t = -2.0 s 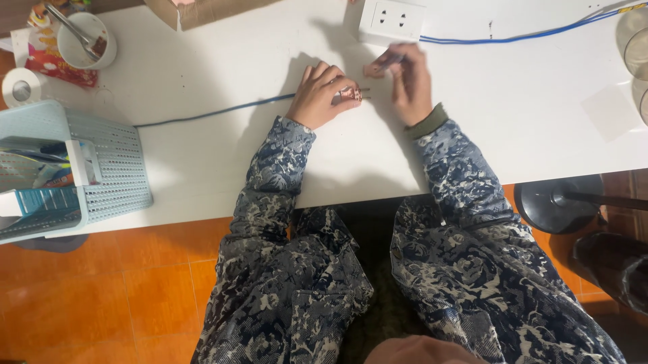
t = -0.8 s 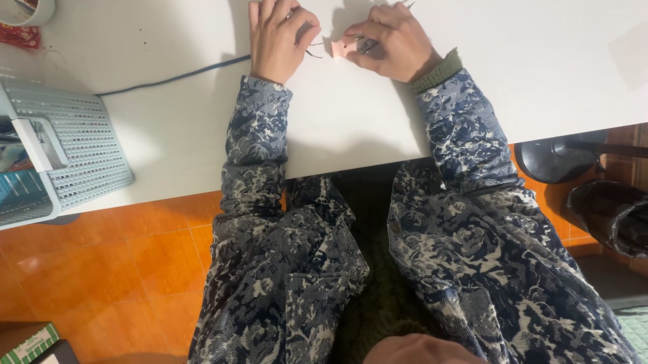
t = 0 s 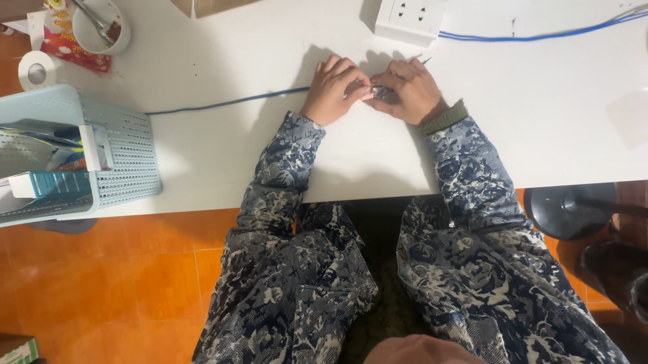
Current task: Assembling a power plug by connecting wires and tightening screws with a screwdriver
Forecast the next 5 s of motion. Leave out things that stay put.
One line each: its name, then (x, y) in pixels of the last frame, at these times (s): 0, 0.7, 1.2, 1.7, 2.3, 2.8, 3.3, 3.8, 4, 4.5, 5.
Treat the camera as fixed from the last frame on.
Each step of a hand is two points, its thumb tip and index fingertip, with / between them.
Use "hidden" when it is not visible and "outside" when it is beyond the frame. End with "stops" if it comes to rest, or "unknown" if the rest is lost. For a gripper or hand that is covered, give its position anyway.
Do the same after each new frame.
pink plug body with metal prongs: (367, 93) (369, 86) (369, 87) (380, 78) (307, 23) (326, 24) (358, 43) (370, 52) (371, 51) (373, 52) (343, 30)
pink plug cover: (363, 93) (369, 84) (369, 87) (377, 77) (308, 25) (326, 27) (358, 46) (371, 54) (371, 54) (373, 53) (343, 33)
clear-handled tester screwdriver: (390, 87) (400, 87) (400, 94) (402, 86) (379, 72) (372, 74) (404, 64) (399, 74) (399, 73) (403, 69) (433, 31)
left hand: (370, 90)/(364, 86) (369, 86)/(375, 68) (366, 85)/(378, 66) (370, 82)/(378, 66) (313, 37)/(306, 27) (329, 42)/(325, 26) (359, 58)/(356, 43) (378, 67)/(378, 51) (378, 68)/(376, 50) (369, 64)/(372, 52) (334, 42)/(343, 32)
right hand: (365, 99)/(371, 82) (370, 96)/(373, 74) (371, 99)/(376, 76) (370, 89)/(381, 70) (359, 72)/(356, 61) (354, 74)/(349, 71) (377, 56)/(381, 51) (373, 62)/(379, 57) (375, 62)/(381, 55) (375, 62)/(385, 54) (427, 34)/(416, 33)

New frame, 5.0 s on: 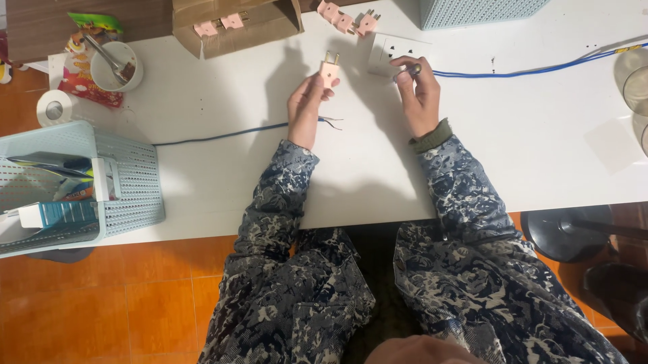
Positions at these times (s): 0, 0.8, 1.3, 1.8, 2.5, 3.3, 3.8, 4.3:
pink plug body with metal prongs: (329, 71) (330, 73) (337, 76) stops
pink plug cover: (329, 73) (331, 75) (338, 78) stops
clear-handled tester screwdriver: (407, 70) (369, 90) stops
left hand: (321, 81)/(330, 72) (324, 82)/(330, 74) (335, 88)/(332, 82) stops
right hand: (402, 73)/(394, 72) (368, 94)/(368, 85) (378, 87)/(371, 81) (376, 87)/(372, 83) (368, 95)/(377, 84) (374, 85)/(371, 85) (367, 91)/(370, 87) (371, 90)/(373, 83)

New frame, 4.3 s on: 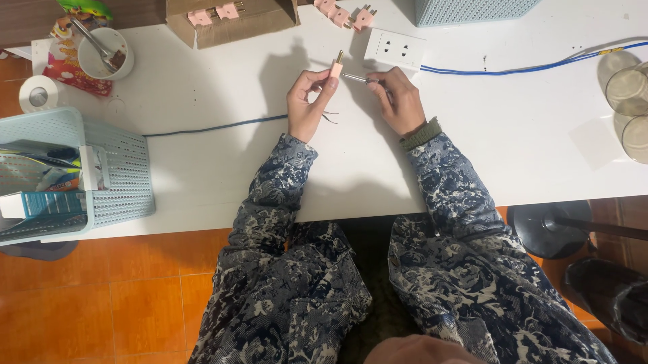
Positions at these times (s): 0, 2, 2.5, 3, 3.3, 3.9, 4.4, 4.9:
clear-handled tester screwdriver: (367, 81) hidden hidden hidden hidden (384, 52) stops
blue cable with stripped wire ends: (239, 123) (239, 123) (239, 123) (239, 123) (290, 87) (259, 85) stops

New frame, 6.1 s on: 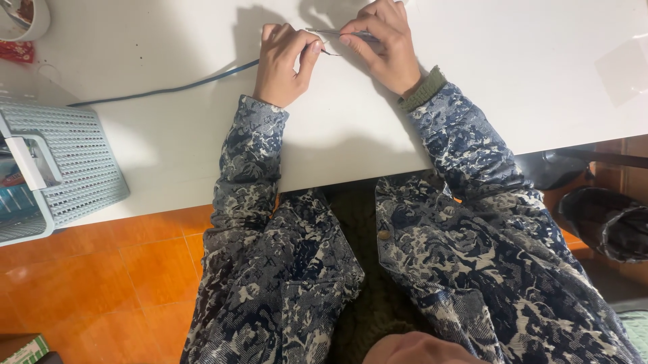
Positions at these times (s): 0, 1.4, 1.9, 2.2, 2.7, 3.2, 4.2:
clear-handled tester screwdriver: (346, 34) (346, 21) (347, 27) (379, 27) (371, 37) (364, 42) (355, 44)
blue cable with stripped wire ends: (197, 83) (179, 70) stops
pink plug body with metal prongs: hidden outside (307, 50) (334, 45) (336, 59) (337, 62) (337, 64)
pink plug cover: hidden outside (305, 51) (333, 48) (334, 59) (335, 62) hidden
left hand: (316, 42)/(315, 51) outside (319, 58)/(306, 39) (327, 49)/(333, 32) (343, 71)/(342, 47) (344, 71)/(340, 56) (350, 74)/(335, 63)
right hand: (343, 36)/(343, 32) (359, 34)/(364, 23) (367, 21)/(359, 11) (399, 23)/(402, 7) (369, 42)/(374, 29) (371, 46)/(368, 34) (338, 44)/(339, 39)

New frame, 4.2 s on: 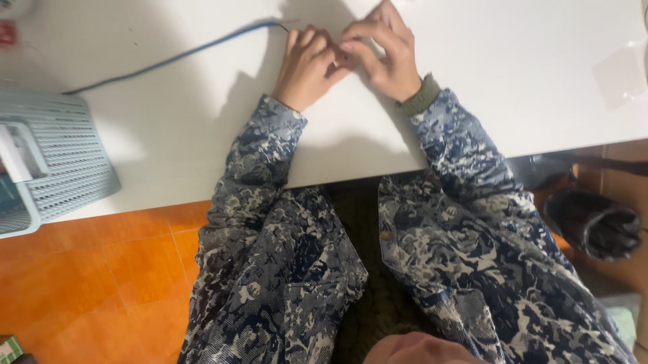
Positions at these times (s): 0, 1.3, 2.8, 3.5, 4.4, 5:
clear-handled tester screwdriver: (364, 42) (351, 50) (357, 48) (363, 48) (362, 45) (359, 41)
right hand: (344, 41)/(345, 35) (342, 54)/(335, 34) (344, 52)/(337, 31) (349, 46)/(345, 24) stops

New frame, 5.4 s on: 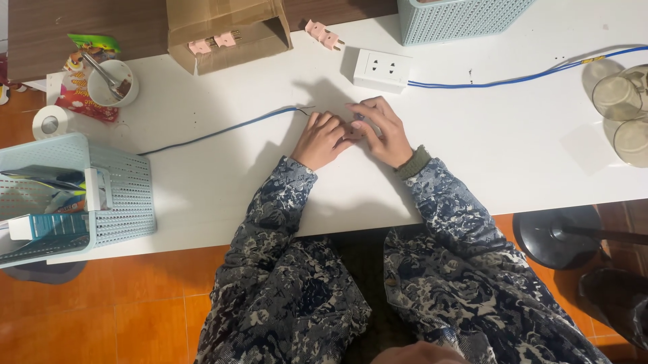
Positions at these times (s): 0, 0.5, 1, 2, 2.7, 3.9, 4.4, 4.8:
clear-handled tester screwdriver: (360, 118) (359, 119) (403, 101) (381, 139) (374, 132) (388, 98) hidden hidden
pink plug body with metal prongs: (349, 132) (348, 135) (351, 129) (307, 95) (346, 131) (347, 140) stops
pink plug cover: hidden hidden (349, 129) (305, 96) (345, 130) (362, 117) stops
left hand: (354, 142)/(344, 134) (352, 142)/(343, 136) (344, 123)/(350, 111) (294, 91)/(298, 83) (343, 119)/(349, 108) (353, 148)/(348, 136) (348, 123)/(344, 117) (306, 108)/(301, 94)
right hand: (355, 121)/(349, 104) (353, 121)/(349, 105) (380, 101)/(387, 92) (355, 134)/(346, 130) (347, 142)/(349, 118) (368, 114)/(378, 83) unknown

